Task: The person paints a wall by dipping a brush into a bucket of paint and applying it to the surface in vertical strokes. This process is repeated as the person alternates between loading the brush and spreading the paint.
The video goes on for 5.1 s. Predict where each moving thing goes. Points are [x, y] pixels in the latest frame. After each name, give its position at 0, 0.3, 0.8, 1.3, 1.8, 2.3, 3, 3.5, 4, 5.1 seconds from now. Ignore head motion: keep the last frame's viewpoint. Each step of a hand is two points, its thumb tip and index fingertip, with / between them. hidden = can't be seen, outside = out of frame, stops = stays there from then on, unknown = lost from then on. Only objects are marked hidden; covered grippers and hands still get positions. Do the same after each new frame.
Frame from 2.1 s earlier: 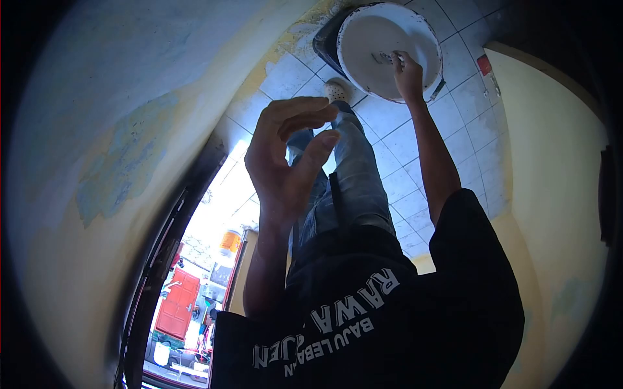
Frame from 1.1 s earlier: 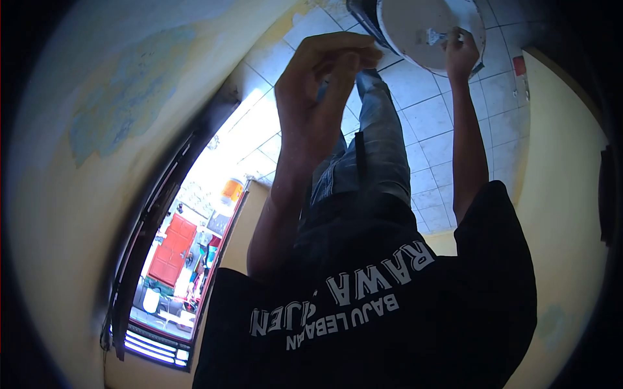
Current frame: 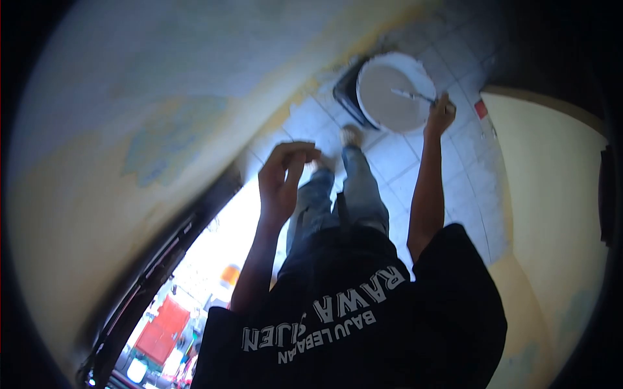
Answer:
paint-covered paintbrush: [417, 96] [441, 80] hidden hidden hidden hidden hidden hidden hidden hidden
left hand: [302, 155]/[310, 147] [221, 197]/[229, 185] [132, 312]/[127, 312] [124, 329]/[119, 329] [120, 315]/[117, 313] [118, 320]/[115, 325] [152, 312]/[146, 316] [168, 311]/[163, 312] [178, 307]/[172, 307] [189, 306]/[185, 304]
right hand: [443, 92]/[437, 97] [460, 98]/[468, 93] unknown

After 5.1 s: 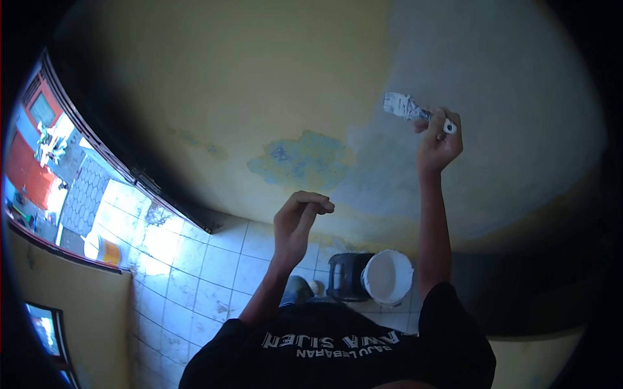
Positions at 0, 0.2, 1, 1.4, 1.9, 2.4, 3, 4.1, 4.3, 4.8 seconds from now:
paint-covered paintbrush: [417, 112] [409, 193] [390, 281] [386, 281] [395, 283] [410, 272] [437, 178] [390, 101] [425, 59] [406, 41]
left hand: [315, 205]/[325, 201] [323, 222]/[332, 219] [382, 249]/[383, 252] [371, 236]/[374, 237] [379, 235]/[382, 236] [386, 224]/[390, 225] [361, 205]/[368, 205] [310, 183]/[317, 183] [309, 182]/[316, 181] [312, 175]/[319, 174]
right hand: [437, 112]/[433, 110] [422, 195]/[420, 193] [391, 278]/[392, 278] [389, 277]/[389, 278] [411, 279]/[405, 283] [422, 285]/[416, 277] [465, 193]/[458, 185] [395, 125]/[393, 118] [416, 95]/[416, 85] [401, 83]/[403, 71]

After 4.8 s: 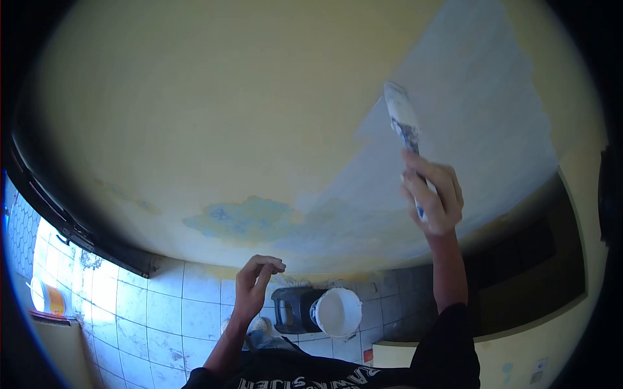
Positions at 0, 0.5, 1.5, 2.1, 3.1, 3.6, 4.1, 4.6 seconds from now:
paint-covered paintbrush: [409, 136] [365, 177] [339, 211] [325, 240] [339, 250] [355, 218] [351, 214] [344, 220]
left hand: [271, 265]/[279, 264] [270, 275]/[278, 273] [251, 306]/[261, 303] [227, 289]/[235, 284] [137, 56]/[142, 58] [125, 102]/[138, 122] [270, 285]/[273, 299] [263, 282]/[277, 296]
right hand: [390, 188]/[399, 180] [353, 210]/[357, 208] [345, 230]/[342, 227] [328, 248]/[328, 246] [340, 251]/[343, 251] [357, 231]/[360, 231] [344, 236]/[349, 235] [342, 244]/[345, 244]

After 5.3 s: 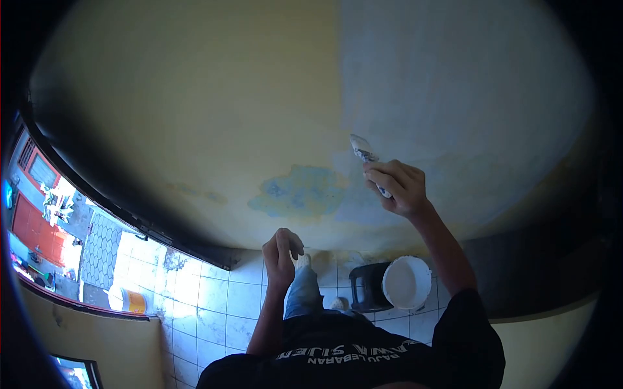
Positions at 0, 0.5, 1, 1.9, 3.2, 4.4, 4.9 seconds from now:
paint-covered paintbrush: [369, 159] [364, 94] [358, 133] [342, 153] [399, 241] [408, 285] [403, 285]
left hand: [278, 230]/[298, 246] [272, 194]/[289, 212] [269, 181]/[283, 200] [277, 177]/[286, 198] [307, 192]/[312, 214] [352, 230]/[351, 247] [360, 235]/[356, 252]
right hand: [369, 180]/[372, 176] [363, 132]/[362, 124] [376, 152]/[376, 147] [353, 175]/[353, 169] [406, 248]/[404, 245] [409, 284]/[411, 283] [406, 284]/[408, 283]

